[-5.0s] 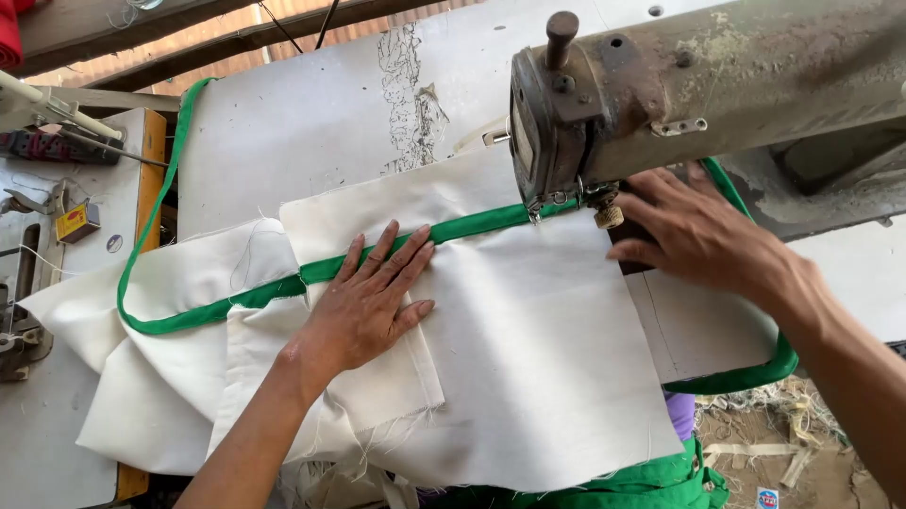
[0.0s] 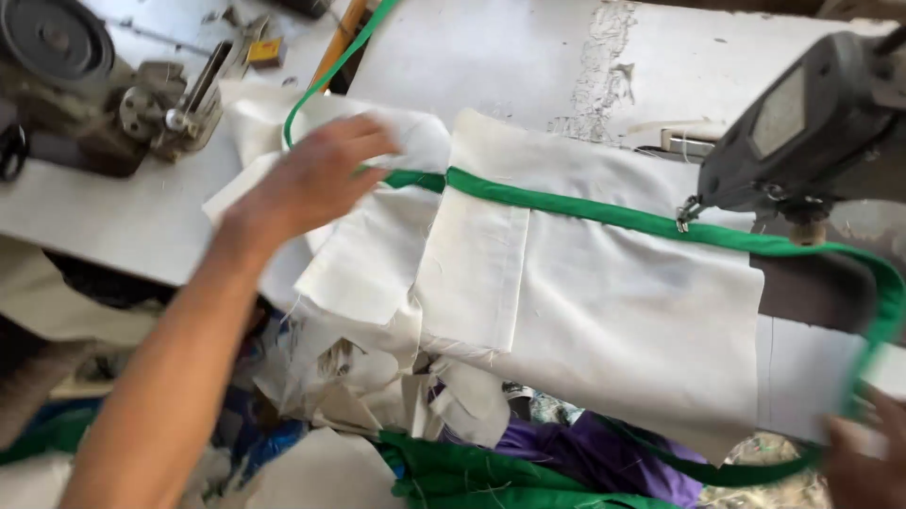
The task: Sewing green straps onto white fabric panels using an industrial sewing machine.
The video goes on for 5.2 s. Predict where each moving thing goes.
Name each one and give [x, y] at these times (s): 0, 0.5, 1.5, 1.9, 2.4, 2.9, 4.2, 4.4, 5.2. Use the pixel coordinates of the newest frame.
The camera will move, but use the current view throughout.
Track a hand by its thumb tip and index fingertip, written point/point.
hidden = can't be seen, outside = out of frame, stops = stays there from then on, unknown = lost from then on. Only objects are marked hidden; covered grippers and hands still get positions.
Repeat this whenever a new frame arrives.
white fabric panel: [595, 283] [675, 313] [759, 360] [749, 344] [753, 302] [776, 287] [795, 234] [810, 185] [802, 242]
white fabric panel: [347, 233] [458, 361] [691, 444] stops
green strap: [580, 208] [608, 253] [683, 353] [677, 341] [675, 308] [692, 295] [691, 259] [685, 246] [714, 74]
green strap: [396, 177] [369, 297] [702, 437] stops
small white fabric pocket piece: [368, 269] hidden hidden hidden hidden [821, 360] stops
left hand: [402, 195]/[416, 168] [465, 385]/[476, 372] [671, 339]/[695, 290] [653, 330]/[683, 307] [662, 269]/[688, 246] [642, 355]/[671, 340] [628, 285]/[669, 298] [623, 259]/[667, 274] [460, 366]/[450, 382]
right hand: [766, 411]/[815, 376] outside [773, 367]/[794, 317] [718, 333]/[748, 265] [727, 264]/[771, 267] [762, 382]/[684, 345] [769, 332]/[692, 295] [759, 290]/[692, 266] outside

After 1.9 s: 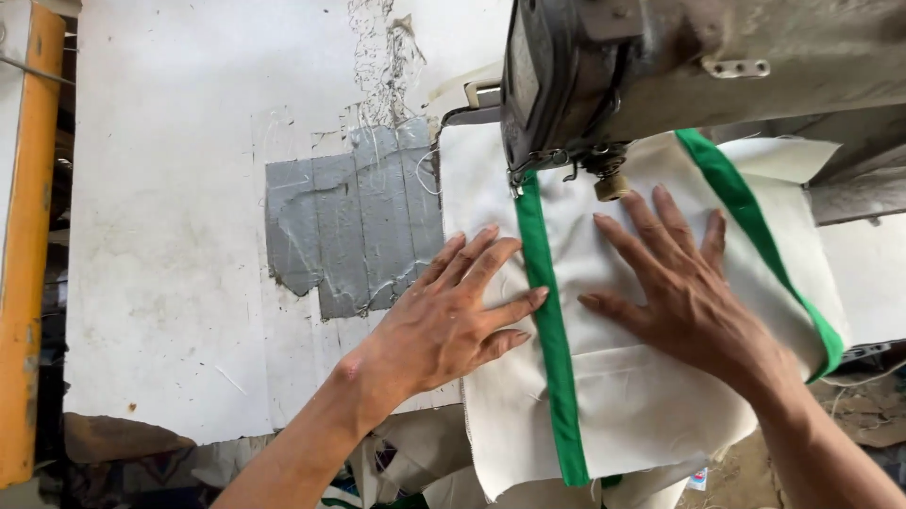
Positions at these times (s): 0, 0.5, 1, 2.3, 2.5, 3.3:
white fabric panel: [623, 304] [617, 250] [631, 231] [633, 165] [631, 106] [645, 163]
green strap: [552, 332] [546, 287] [550, 279] [540, 234] [533, 216] [496, 6]
left hand: [524, 333]/[546, 294] [511, 261]/[532, 220] [521, 365]/[545, 335] [486, 288]/[531, 286] [474, 257]/[523, 257] [347, 444]/[345, 462]
right hand: [591, 301]/[597, 217] [578, 222]/[622, 207] [645, 341]/[559, 336] [628, 306]/[552, 275] [607, 256]/[542, 244] [836, 412]/[798, 422]

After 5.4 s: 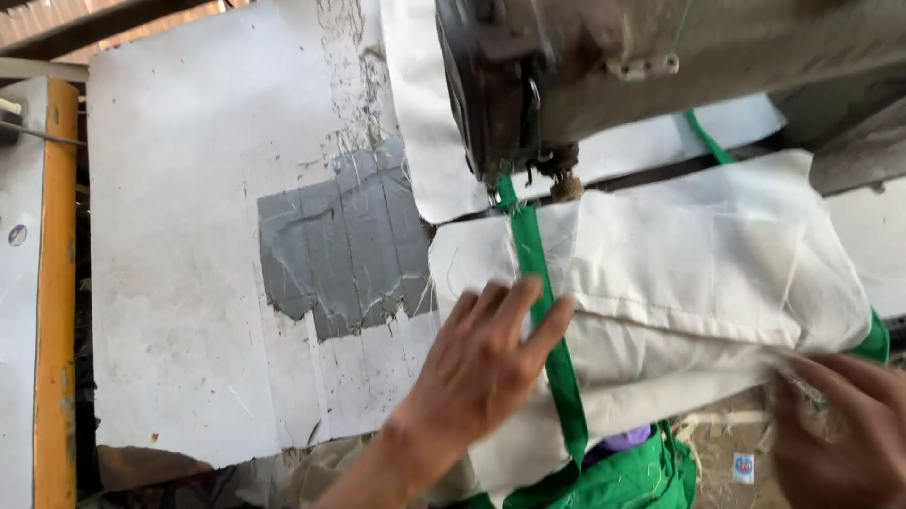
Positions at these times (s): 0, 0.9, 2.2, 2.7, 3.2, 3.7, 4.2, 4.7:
white fabric panel: [651, 311] [681, 299] [703, 301] [690, 315] [675, 312] [666, 294] [683, 287] [692, 285]
green strap: [558, 353] [579, 337] [586, 356] [573, 362] [566, 353] [561, 340] [575, 339] [586, 336]
small white fabric pocket piece: [687, 276] [694, 257] [654, 259] [646, 261] [644, 257] [636, 240] [646, 243] [649, 241]
left hand: [543, 330]/[557, 297] [555, 250]/[530, 254] [533, 252]/[520, 209] [526, 255]/[520, 210] [527, 251]/[515, 209] [532, 248]/[518, 203] [522, 251]/[519, 195] [526, 245]/[526, 206]
right hand: [716, 347]/[731, 343] [606, 310]/[605, 298] [593, 331]/[564, 314] [556, 235]/[558, 218] [531, 221]/[553, 215] [562, 331]/[545, 286] [578, 333]/[549, 295] [584, 340]/[564, 315]

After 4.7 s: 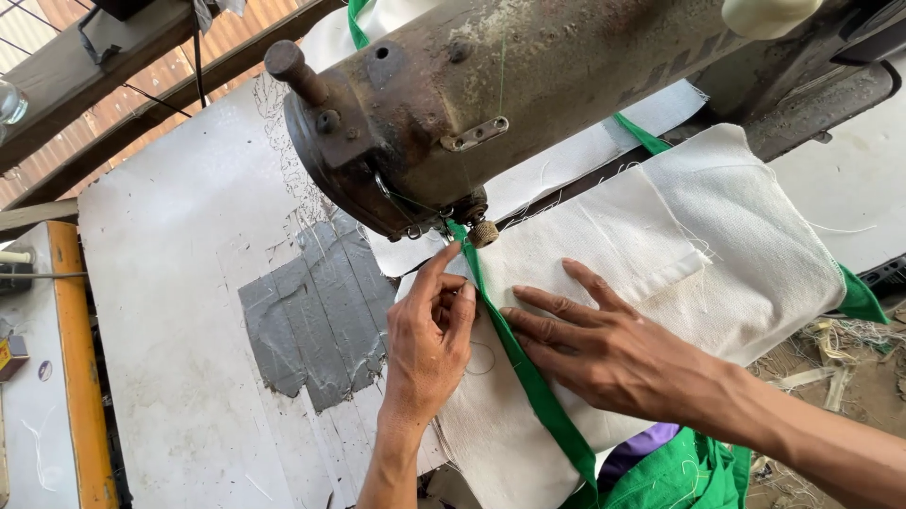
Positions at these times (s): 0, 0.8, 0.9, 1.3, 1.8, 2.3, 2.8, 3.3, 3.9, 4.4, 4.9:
white fabric panel: [623, 297] [609, 298] [607, 300] [620, 279] [605, 318] [592, 316] [590, 316] [587, 319] [580, 316] [561, 325] [580, 301]
green strap: [527, 370] [521, 374] [520, 375] [515, 320] [516, 380] [508, 376] [511, 377] [504, 372] [495, 366] [498, 347] [507, 347]
small white fabric pocket piece: [587, 254] [588, 272] [590, 267] [609, 259] [580, 291] [570, 278] [569, 278] [558, 281] [552, 280] [570, 277] [570, 277]
left hand: [468, 287]/[462, 249] [499, 334]/[473, 269] [502, 333]/[477, 271] [517, 345]/[509, 299] [511, 351]/[488, 293] [500, 351]/[470, 285] [499, 347]/[475, 284] [498, 348]/[476, 288] [486, 341]/[467, 281] [502, 344]/[484, 279] [500, 331]/[482, 275]
right hand: [546, 365]/[523, 344] [551, 405]/[514, 358] [552, 404]/[516, 358] [574, 367]/[538, 347] [511, 362]/[467, 289] [521, 353]/[489, 273] [520, 356]/[486, 272] [518, 358]/[465, 287] [511, 348]/[461, 280] outside [731, 212]/[744, 175]

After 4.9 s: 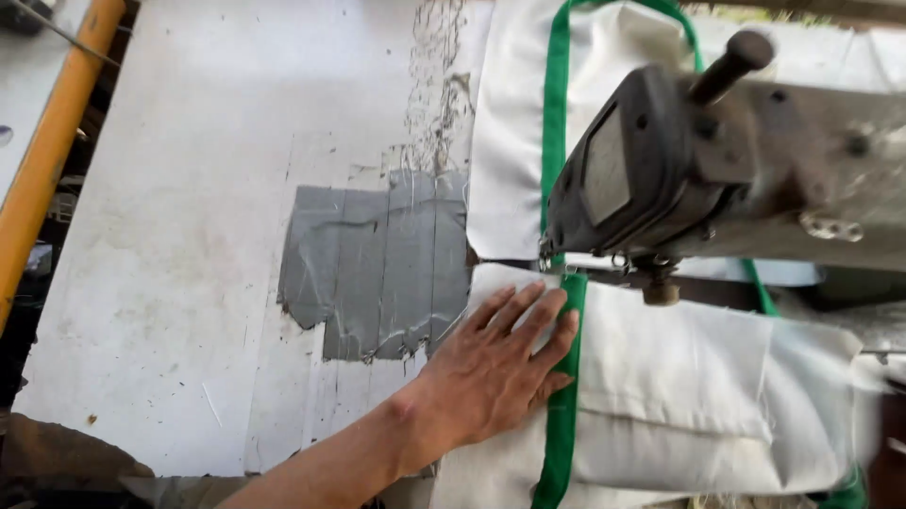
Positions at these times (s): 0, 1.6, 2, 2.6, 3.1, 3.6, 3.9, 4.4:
white fabric panel: [517, 141] [517, 141] [517, 141] [517, 141] [517, 141] [517, 141] [517, 141] [658, 54]
white fabric panel: [651, 389] [630, 410] [636, 407] [650, 392] [643, 398] [633, 380] [642, 374] [642, 376]
green strap: [555, 113] [555, 113] [555, 113] [555, 113] [555, 113] [555, 113] [555, 113] [586, 46]
green strap: [563, 396] [544, 433] [540, 425] [545, 402] [538, 393] [534, 385] [543, 392] [544, 388]
small white fabric pocket piece: [672, 361] [653, 371] [658, 361] [673, 340] [657, 329] [643, 315] [654, 318] [645, 304]
left hand: [564, 377]/[569, 316] [550, 419]/[554, 331] [551, 422]/[542, 334] [557, 393]/[550, 304] [551, 374]/[545, 287] [543, 363]/[550, 286] [536, 389]/[544, 350] [520, 382]/[544, 348]

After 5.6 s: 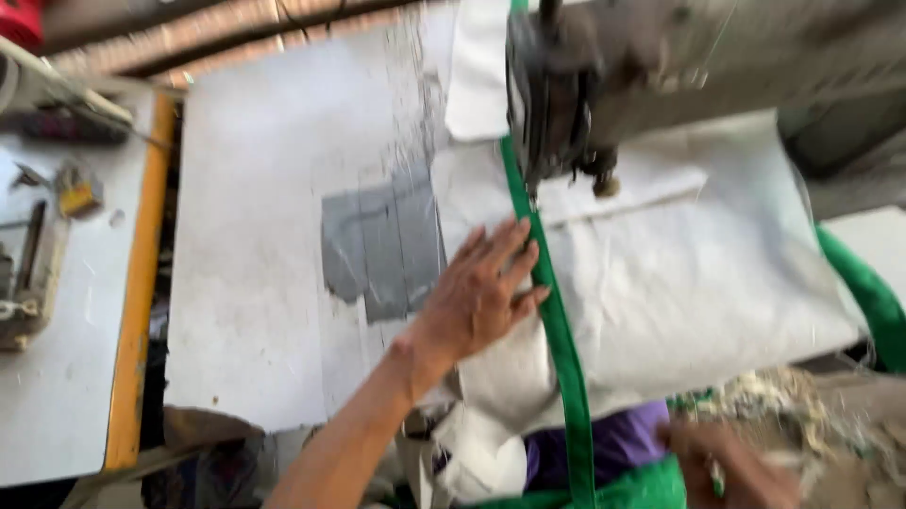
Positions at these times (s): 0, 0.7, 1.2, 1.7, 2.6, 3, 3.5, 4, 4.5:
white fabric panel: [478, 78] [462, 60] [458, 34] [462, 43] stops
white fabric panel: [637, 269] [616, 266] [618, 234] [627, 238] [612, 230] [612, 226] [638, 221] [638, 223] [618, 228]
green strap: [518, 6] [498, 13] [495, 11] hidden hidden hidden hidden hidden [494, 40]
green strap: [558, 332] [543, 314] [544, 282] [552, 304] [545, 290] [544, 282] [545, 291] [554, 287] [543, 271]
small white fabric pocket piece: [623, 184] [614, 167] hidden hidden hidden hidden hidden hidden hidden
left hand: [539, 294]/[535, 245] [523, 274]/[525, 237] [527, 288]/[539, 251] [524, 291]/[544, 258] [514, 294]/[538, 274] [512, 302]/[537, 273] [540, 291]/[545, 284] [517, 276]/[543, 254] [519, 304]/[539, 277]
right hand: [658, 407]/[649, 390] [565, 332]/[542, 269] [577, 310]/[551, 271] unknown

